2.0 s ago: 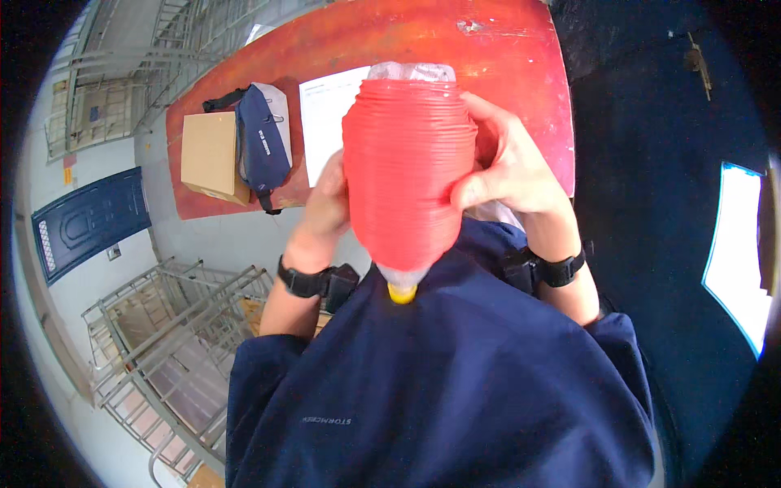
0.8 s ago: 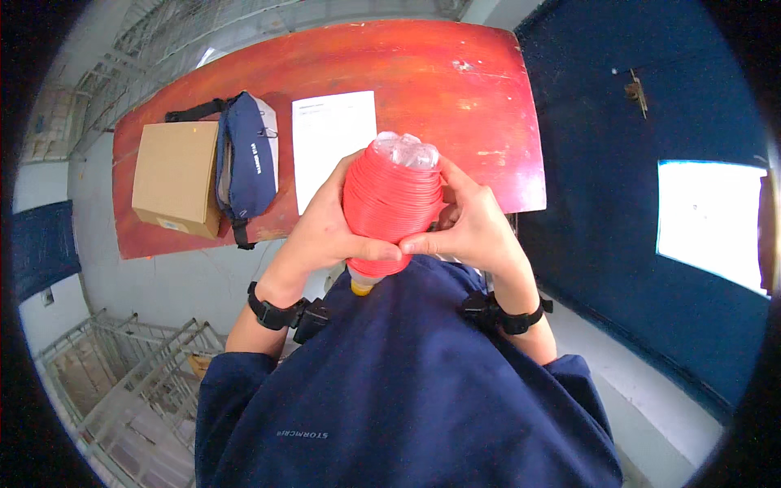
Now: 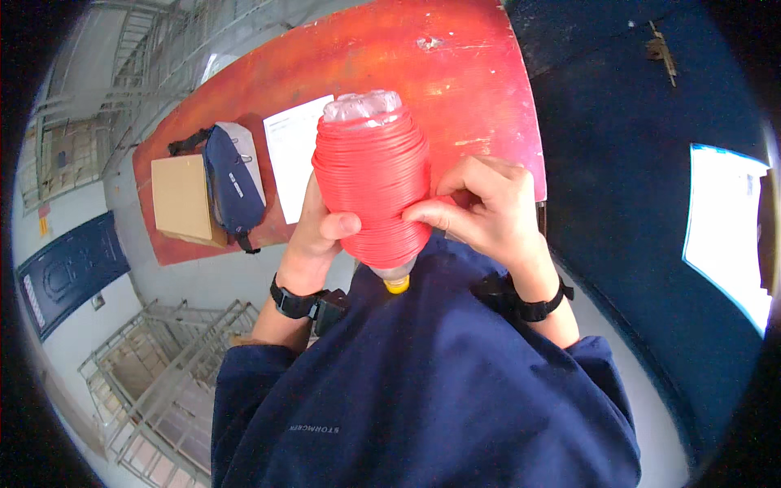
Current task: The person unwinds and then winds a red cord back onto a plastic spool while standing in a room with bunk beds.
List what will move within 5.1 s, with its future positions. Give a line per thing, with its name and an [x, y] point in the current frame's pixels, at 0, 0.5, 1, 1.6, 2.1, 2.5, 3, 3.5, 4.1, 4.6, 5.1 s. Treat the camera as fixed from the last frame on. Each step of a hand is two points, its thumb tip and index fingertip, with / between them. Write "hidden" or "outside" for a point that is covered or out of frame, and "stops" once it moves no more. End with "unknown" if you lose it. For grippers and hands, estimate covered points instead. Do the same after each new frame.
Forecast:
plastic bottle spool wound with red cord: [373, 185] [378, 204] [322, 261] [267, 291] [273, 286] [317, 277] [327, 208] [278, 233] [266, 257] [270, 257] [344, 220]
left hand: [361, 221]/[372, 137] [341, 232]/[359, 168] [259, 284]/[324, 207] [212, 283]/[270, 231] [211, 266]/[273, 221] [241, 285]/[313, 223] [325, 250]/[299, 200] [275, 276]/[255, 220] [262, 284]/[258, 221] [258, 292]/[269, 218] [342, 275]/[326, 190]
right hand: [409, 218]/[446, 196] [430, 194]/[450, 178] [371, 247]/[385, 240] [290, 303]/[291, 291] [288, 304]/[289, 269] [340, 316]/[362, 198] [349, 220]/[352, 162] [302, 232]/[292, 178] [285, 270]/[283, 212] [289, 274]/[293, 200] [353, 233]/[377, 184]

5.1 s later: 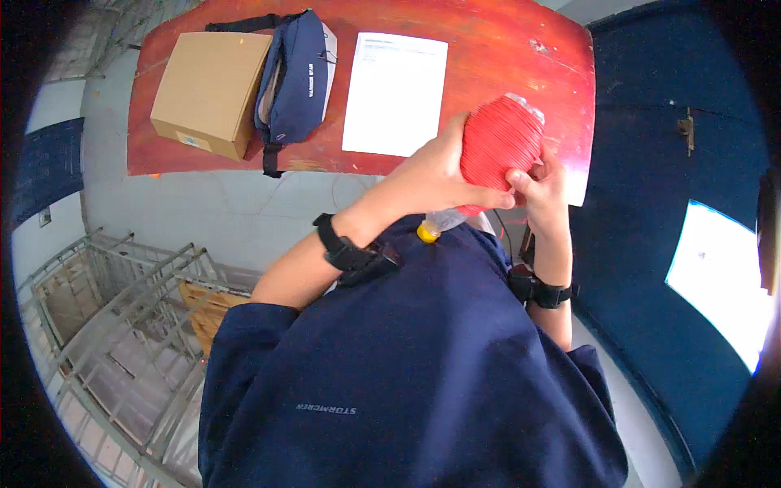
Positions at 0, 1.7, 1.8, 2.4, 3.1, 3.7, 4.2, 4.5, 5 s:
plastic bottle spool wound with red cord: [495, 152] [417, 135] [416, 134] [409, 134] [378, 135] [378, 130] [375, 124] [373, 122] [367, 120]
brown cardboard box: [210, 93] [224, 87] [222, 90] [203, 110] [213, 106] [211, 88] stops
left hand: [507, 204]/[484, 117] [204, 158]/[215, 154] [205, 158]/[214, 153] [187, 161]/[192, 143] [193, 165]/[200, 159] [375, 168]/[373, 104] [372, 153]/[363, 94] [369, 150]/[365, 95] [366, 147]/[358, 97]
right hand: [504, 168]/[518, 135] [439, 137]/[441, 141] [436, 136]/[438, 140] [425, 127]/[426, 134] [389, 133]/[406, 130] [370, 135]/[399, 129] [373, 145]/[394, 130] [372, 143]/[394, 125] [369, 139]/[392, 123]

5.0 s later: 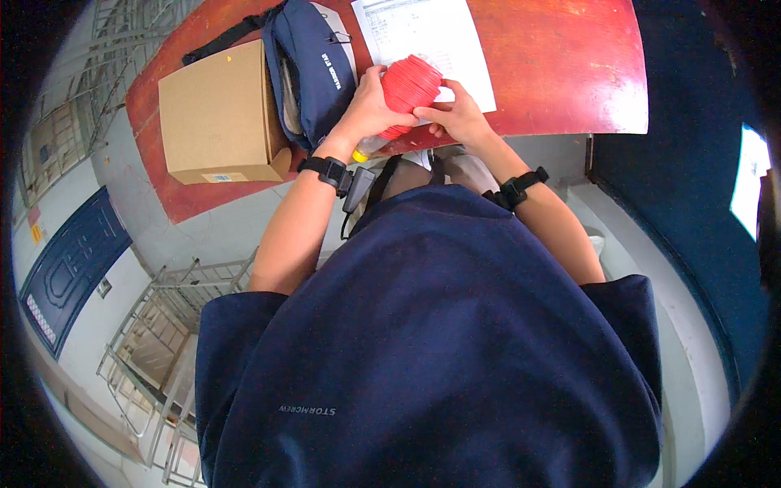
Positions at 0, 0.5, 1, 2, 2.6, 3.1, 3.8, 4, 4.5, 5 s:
plastic bottle spool wound with red cord: [408, 90] [402, 101] [422, 90] [434, 91] [419, 92] [417, 93] [401, 96] [407, 92] [400, 89] [398, 88]
brown cardboard box: [221, 115] [221, 115] [221, 115] [213, 138] [222, 130] [225, 113] stops
left hand: [417, 120]/[387, 68] [316, 137]/[312, 122] [257, 181]/[269, 170] [275, 185]/[276, 171] [272, 180]/[277, 170] [277, 173]/[292, 178] [402, 123]/[378, 65] [422, 127]/[397, 60] [412, 115]/[376, 54] [413, 114]/[376, 52]
right hand: [418, 111]/[435, 84] [419, 108]/[438, 83] [438, 93]/[456, 75] [452, 91]/[469, 76] [436, 97]/[452, 78] [433, 96]/[453, 79] [418, 105]/[435, 81] [414, 105]/[431, 82] stops

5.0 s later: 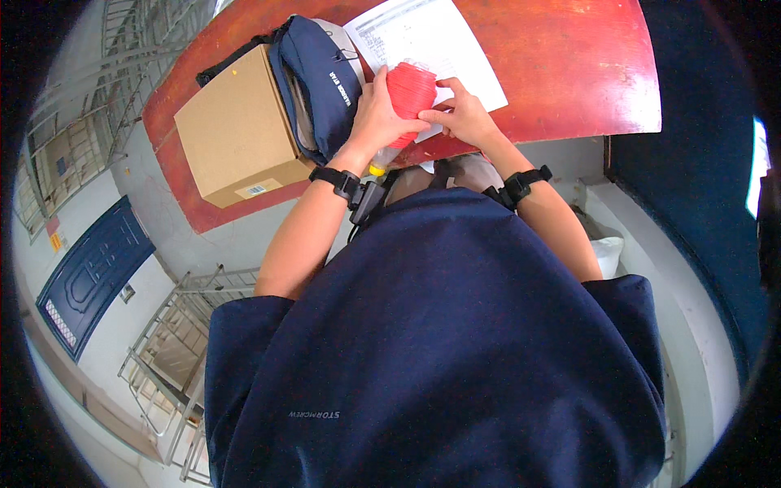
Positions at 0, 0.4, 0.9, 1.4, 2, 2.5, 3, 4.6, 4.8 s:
plastic bottle spool wound with red cord: [409, 100] [410, 107] [414, 110] [412, 113] [419, 124] [453, 104] [420, 117] [413, 106] [408, 111]
left hand: [426, 125]/[385, 66] [430, 122]/[402, 81] [437, 130]/[385, 74] [429, 124]/[395, 76] [436, 138]/[406, 89] [465, 123]/[441, 67] [438, 140]/[388, 88] [439, 132]/[380, 82] [433, 128]/[376, 80]
right hand: [422, 116]/[439, 88] [424, 114]/[445, 85] [424, 115]/[442, 85] [430, 122]/[437, 89] [437, 133]/[446, 97] [471, 118]/[483, 89] [437, 124]/[442, 93] [426, 118]/[435, 83] [427, 119]/[432, 87]

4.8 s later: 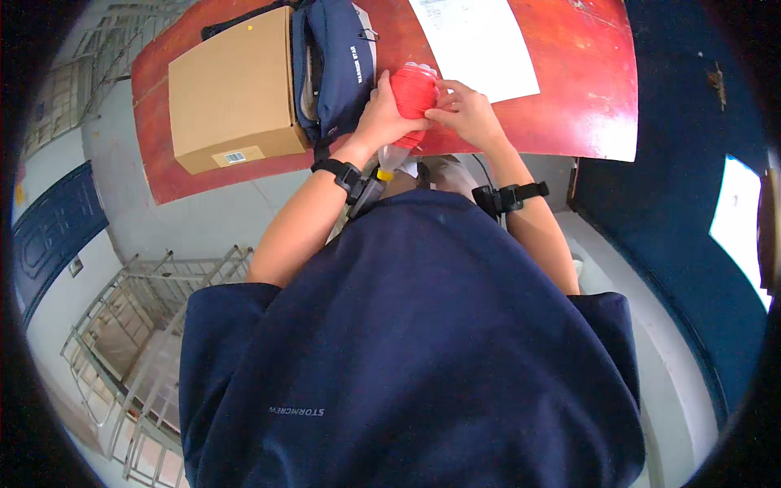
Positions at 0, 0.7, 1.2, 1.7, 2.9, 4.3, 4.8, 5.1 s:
left hand: [431, 123]/[384, 69] [426, 119]/[389, 76] [430, 124]/[409, 87] [423, 133]/[396, 80] [417, 127]/[385, 84] [394, 91]/[393, 78] stops
right hand: [429, 114]/[438, 86] [421, 112]/[439, 99] [433, 117]/[450, 99] [426, 124]/[444, 102] [418, 117]/[433, 92] [423, 118]/[441, 97] stops

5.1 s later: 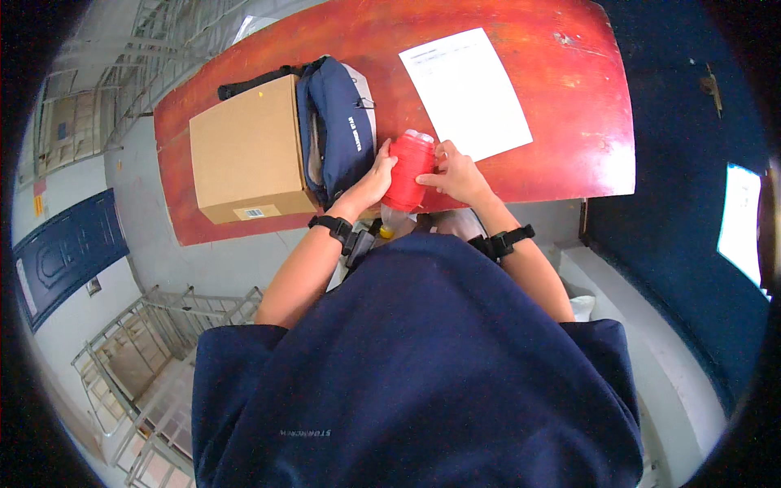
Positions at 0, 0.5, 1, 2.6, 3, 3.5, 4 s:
left hand: [392, 155]/[391, 140] [397, 153]/[394, 138] [426, 192]/[396, 135] [406, 182]/[386, 146] [309, 220]/[314, 213] [291, 211]/[302, 208] [276, 214]/[289, 210]
right hand: [420, 179]/[437, 157] [421, 182]/[440, 160] [424, 176]/[445, 157] [416, 169]/[438, 150] [418, 171]/[443, 156] [423, 158]/[445, 145] [420, 160]/[442, 148]

